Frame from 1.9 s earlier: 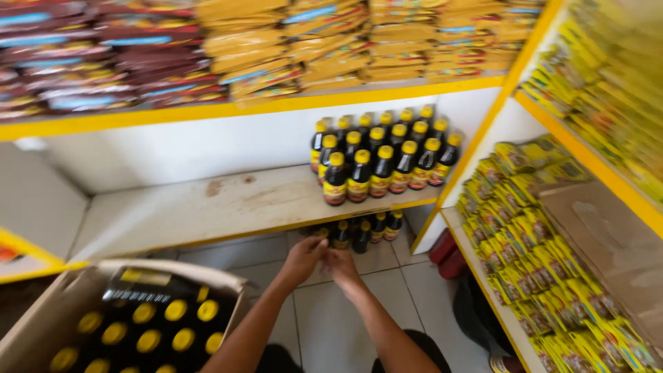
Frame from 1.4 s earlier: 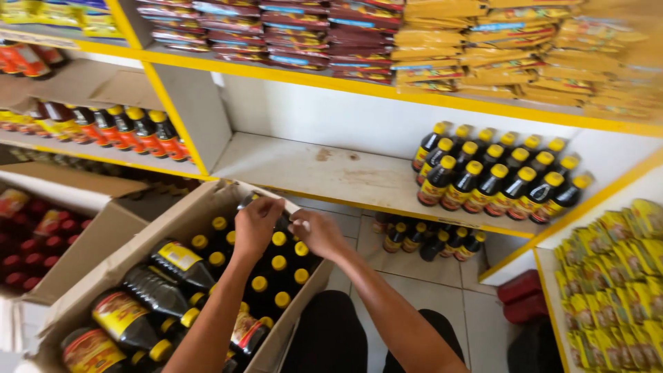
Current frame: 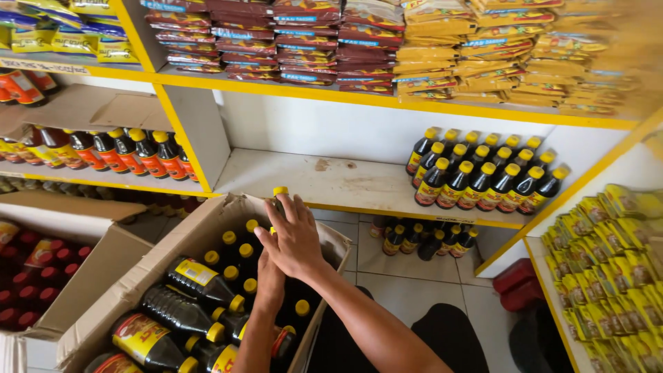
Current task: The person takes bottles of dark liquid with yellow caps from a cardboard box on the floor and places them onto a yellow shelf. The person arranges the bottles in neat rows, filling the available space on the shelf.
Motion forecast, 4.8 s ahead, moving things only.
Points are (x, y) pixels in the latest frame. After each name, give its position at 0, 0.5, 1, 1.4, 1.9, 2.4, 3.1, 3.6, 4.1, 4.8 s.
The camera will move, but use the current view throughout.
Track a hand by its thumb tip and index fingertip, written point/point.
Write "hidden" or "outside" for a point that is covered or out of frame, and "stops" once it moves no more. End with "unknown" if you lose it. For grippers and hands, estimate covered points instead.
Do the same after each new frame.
yellow-capped dark sauce bottle: (280, 216) (297, 239) (289, 223) (302, 224) (374, 197) (389, 193) (398, 177) (403, 161) (405, 153) (406, 151)
left hand: (277, 243)/(285, 232) (292, 240)/(293, 232) (296, 242)/(288, 223) (321, 254)/(300, 222) (392, 218)/(375, 193) (396, 212)/(384, 192) (399, 196)/(389, 186) (400, 181)/(389, 178) (398, 180)/(396, 167) (399, 182)/(392, 166)
right hand: (259, 231)/(269, 202) (298, 212)/(302, 190) (310, 240)/(306, 224) (325, 252)/(325, 231) (395, 226)/(402, 209) (395, 232)/(399, 207) (401, 213)/(403, 193) (397, 201)/(407, 179) (399, 185)/(406, 170) (402, 199)/(409, 185)

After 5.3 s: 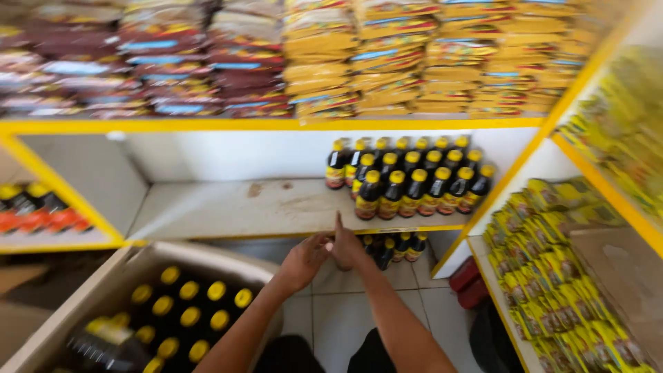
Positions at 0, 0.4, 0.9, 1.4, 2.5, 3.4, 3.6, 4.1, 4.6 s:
yellow-capped dark sauce bottle: (107, 345) (107, 345) (99, 338) (147, 346) (188, 327) (228, 315) (218, 333) (288, 243) (334, 215)
left hand: (326, 247)/(322, 230) (168, 295)/(173, 289) (119, 341)/(123, 334) (162, 367)/(113, 340) (150, 364)/(175, 334) (231, 367)/(189, 334) (227, 367)/(200, 339) (292, 280)/(286, 256) (334, 235)/(324, 214)
right hand: (323, 241)/(339, 210) (196, 297)/(196, 287) outside/(140, 340) (112, 360)/(123, 357) (143, 367)/(137, 330) (256, 292)/(221, 295) (234, 322)/(223, 301) (294, 277)/(302, 247) (335, 250)/(347, 224)

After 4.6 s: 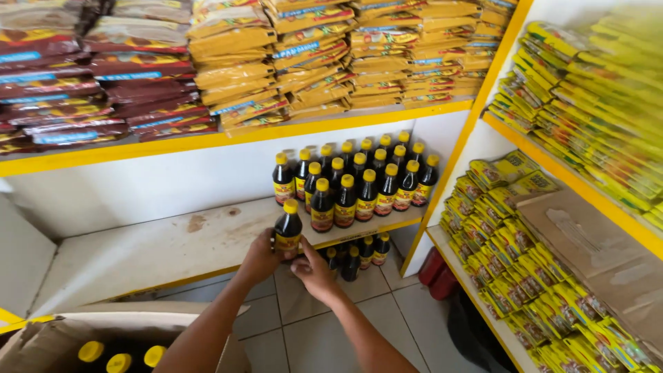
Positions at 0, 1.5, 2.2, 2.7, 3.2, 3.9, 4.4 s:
yellow-capped dark sauce bottle: (288, 231) (291, 198) (291, 196) stops
left hand: (291, 252)/(277, 232) (293, 218)/(283, 215) (293, 217)/(283, 214) (302, 238)/(294, 234) (298, 271)/(297, 273) outside outside
right hand: (295, 268)/(303, 238) (294, 256)/(294, 222) (295, 248)/(295, 219) (292, 251)/(295, 225) (290, 283)/(290, 253) outside outside

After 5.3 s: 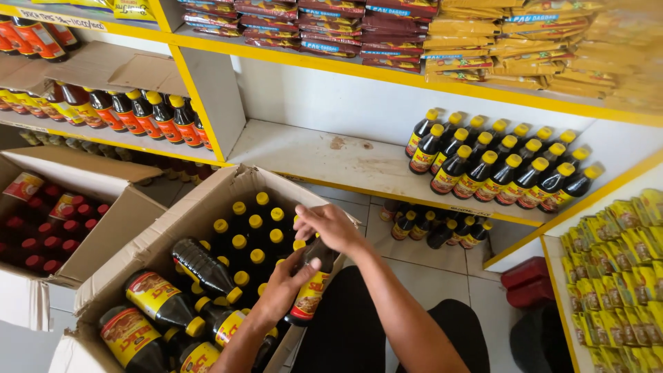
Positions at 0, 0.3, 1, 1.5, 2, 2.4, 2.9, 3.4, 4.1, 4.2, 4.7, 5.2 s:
yellow-capped dark sauce bottle: (312, 278) (316, 272) (321, 223) (402, 189) (411, 179) (417, 175) (430, 167) stops
left hand: (313, 259)/(317, 253) (319, 259)/(319, 252) (321, 264)/(308, 229) (396, 219)/(392, 186) (413, 200)/(398, 180) (411, 189)/(405, 172) (417, 186)/(411, 172) (419, 189)/(415, 175) (421, 201)/(418, 174) (421, 202)/(417, 174) (419, 203)/(415, 172) (412, 207)/(389, 187)
right hand: (303, 208)/(304, 228) (327, 210)/(310, 215) (326, 259)/(327, 224) (402, 221)/(411, 197) (414, 211)/(419, 186) (412, 207)/(425, 184) (414, 207)/(427, 188) (414, 207)/(430, 188) (415, 209)/(435, 188) (413, 210)/(435, 188) (421, 221)/(436, 192) (410, 205)/(411, 186)

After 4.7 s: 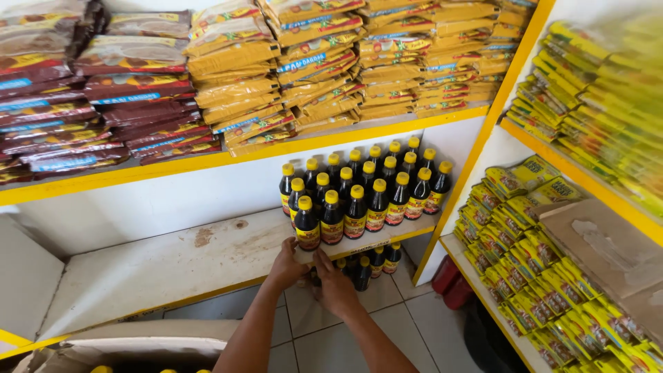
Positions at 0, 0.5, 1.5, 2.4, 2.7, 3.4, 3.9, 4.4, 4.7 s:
yellow-capped dark sauce bottle: hidden hidden outside outside outside outside outside (244, 277) (261, 255)
left hand: (310, 266)/(292, 235) (303, 276)/(273, 263) outside outside outside outside outside (267, 294)/(241, 278) (279, 274)/(254, 253)
right hand: (316, 292)/(317, 253) (297, 280)/(289, 258) outside outside/(108, 340) outside outside outside (271, 297)/(272, 290) (274, 298)/(275, 273)

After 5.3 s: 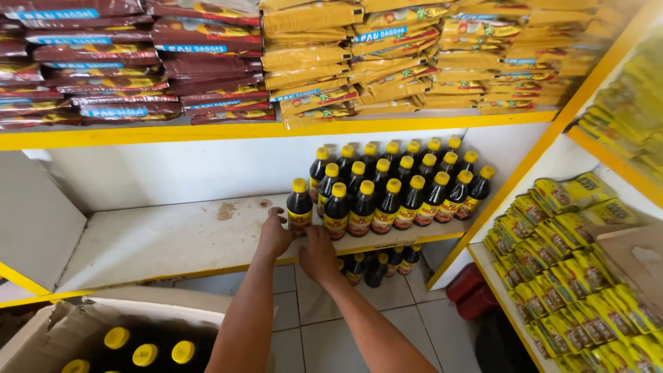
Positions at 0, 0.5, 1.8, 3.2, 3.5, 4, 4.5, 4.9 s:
yellow-capped dark sauce bottle: (299, 206) (296, 191) (296, 177) (275, 207) stops
left hand: (301, 233)/(281, 211) (294, 218)/(284, 205) (289, 220)/(292, 199) outside/(85, 368) outside outside outside outside
right hand: (302, 249)/(306, 227) (299, 240)/(303, 213) (299, 226)/(302, 202) outside outside outside outside outside

